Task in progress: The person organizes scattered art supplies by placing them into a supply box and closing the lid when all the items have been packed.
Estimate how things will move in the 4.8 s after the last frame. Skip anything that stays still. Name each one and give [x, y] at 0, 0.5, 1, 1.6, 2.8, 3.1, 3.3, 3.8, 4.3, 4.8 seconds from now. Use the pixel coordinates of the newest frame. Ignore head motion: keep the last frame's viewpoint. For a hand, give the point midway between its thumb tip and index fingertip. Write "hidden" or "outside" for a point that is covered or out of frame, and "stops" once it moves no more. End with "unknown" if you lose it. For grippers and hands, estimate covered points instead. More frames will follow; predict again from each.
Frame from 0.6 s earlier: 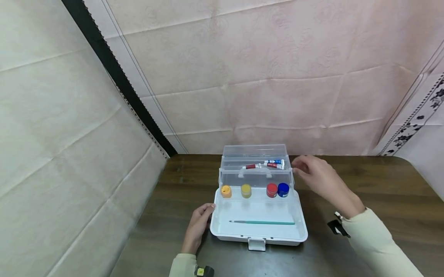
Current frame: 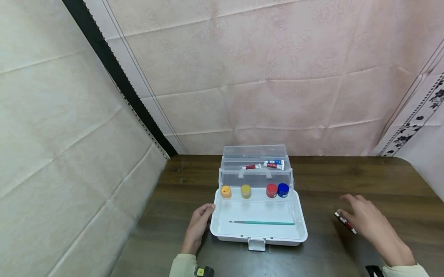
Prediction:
dark red and white paint tube: [345, 223] [344, 221] [343, 220] [337, 207] [291, 164] [281, 156] [274, 155] [257, 156] [248, 161] [249, 162]
right hand: [338, 205] [343, 222] [344, 224] [337, 209] [291, 167] [281, 161] [274, 160] [260, 159] [251, 161] [261, 159]

